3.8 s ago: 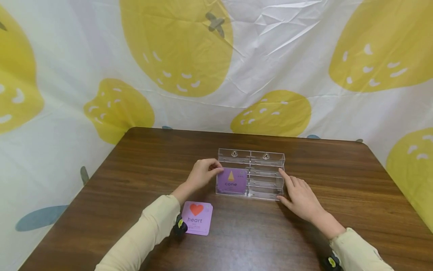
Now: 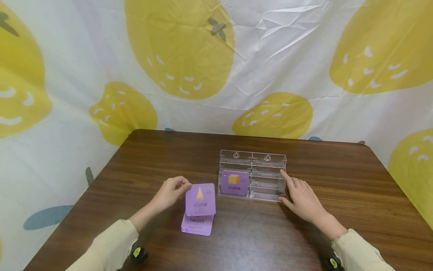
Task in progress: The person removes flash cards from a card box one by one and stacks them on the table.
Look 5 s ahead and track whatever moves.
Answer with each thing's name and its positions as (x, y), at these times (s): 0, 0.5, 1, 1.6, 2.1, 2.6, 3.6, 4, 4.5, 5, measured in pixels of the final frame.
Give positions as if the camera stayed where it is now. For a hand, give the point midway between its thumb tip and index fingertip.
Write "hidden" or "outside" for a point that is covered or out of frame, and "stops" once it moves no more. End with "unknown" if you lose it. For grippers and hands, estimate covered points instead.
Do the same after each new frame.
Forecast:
purple cone flash card: (200, 199) (198, 211) (198, 217) stops
left hand: (195, 184) (195, 192) (195, 197) (195, 198) (195, 198) (195, 197) (214, 179) (222, 173) (227, 172) (229, 172)

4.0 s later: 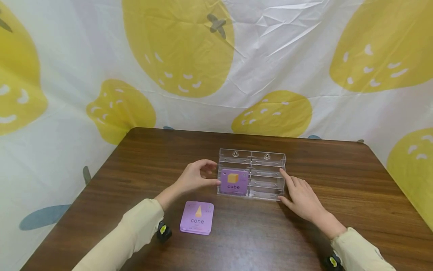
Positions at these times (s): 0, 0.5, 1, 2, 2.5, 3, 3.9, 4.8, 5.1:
purple cube flash card: (233, 182) (233, 182) (233, 182) (233, 182) (231, 179) (230, 174) (227, 178) (212, 191) (209, 193)
left hand: (221, 172) (226, 171) (228, 171) (227, 172) (225, 168) (223, 164) (219, 167) (206, 177) (203, 179)

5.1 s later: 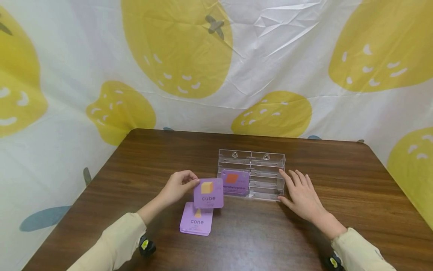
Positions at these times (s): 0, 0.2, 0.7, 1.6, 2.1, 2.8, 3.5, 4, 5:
purple cube flash card: (208, 193) (206, 195) (198, 207) (197, 218) stops
left hand: (202, 179) (201, 181) (196, 189) (195, 200) (195, 201) (195, 201) (206, 196) (214, 187) (228, 175)

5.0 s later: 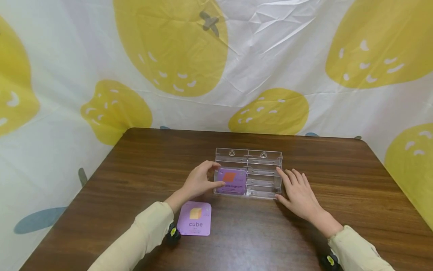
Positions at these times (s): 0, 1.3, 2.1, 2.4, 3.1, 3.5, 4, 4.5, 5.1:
purple parallelogram flash card: (231, 181) (231, 180) (231, 179) (230, 177) (228, 173) (224, 174) (214, 180) (200, 194) (196, 210)
left hand: (225, 173) (223, 172) (222, 170) (221, 166) (218, 161) (215, 161) (206, 166) (196, 176) (191, 189)

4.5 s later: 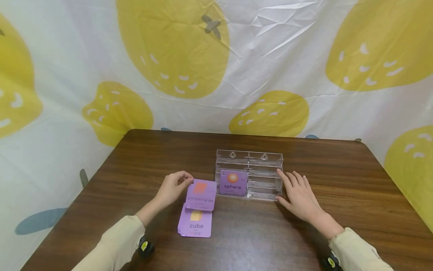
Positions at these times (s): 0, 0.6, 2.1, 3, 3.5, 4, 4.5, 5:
purple parallelogram flash card: (201, 195) (196, 211) (195, 220) stops
left hand: (197, 177) (192, 190) (189, 201) (190, 194) (197, 178) (212, 174) (220, 168) (227, 171)

